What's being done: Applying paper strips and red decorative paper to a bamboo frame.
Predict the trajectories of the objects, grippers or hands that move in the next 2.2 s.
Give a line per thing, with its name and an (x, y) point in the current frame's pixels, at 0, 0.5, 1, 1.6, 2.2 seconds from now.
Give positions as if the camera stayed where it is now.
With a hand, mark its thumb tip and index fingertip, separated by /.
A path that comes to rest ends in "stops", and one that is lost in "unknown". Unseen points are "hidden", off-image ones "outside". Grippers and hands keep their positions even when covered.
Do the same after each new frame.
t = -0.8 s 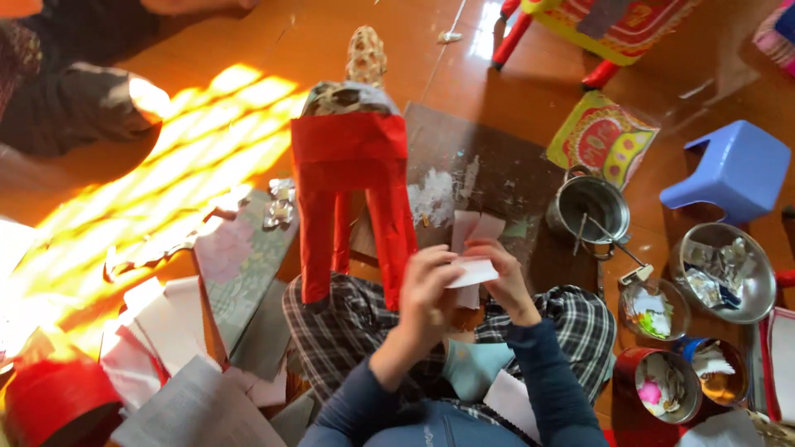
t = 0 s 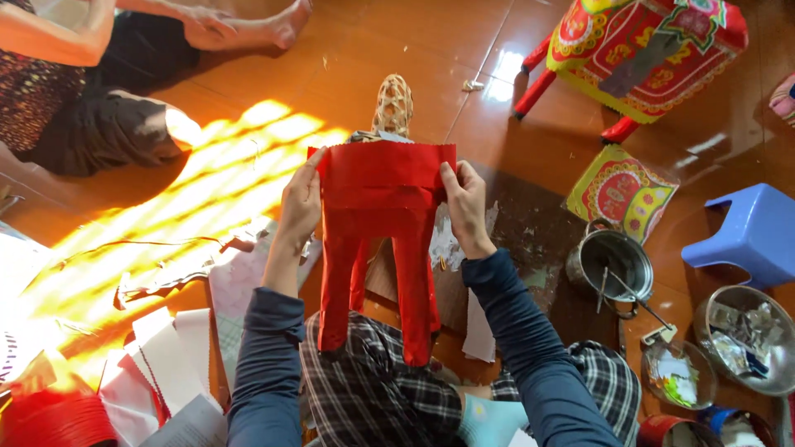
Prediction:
left hand: (317, 176)/(326, 147) (323, 181)/(333, 161) (329, 181)/(343, 163) (319, 180)/(339, 168) (322, 189)/(342, 195)
right hand: (447, 162)/(442, 179) (435, 176)/(426, 160) (440, 184)/(431, 161) (457, 191)/(456, 164) (463, 201)/(446, 179)

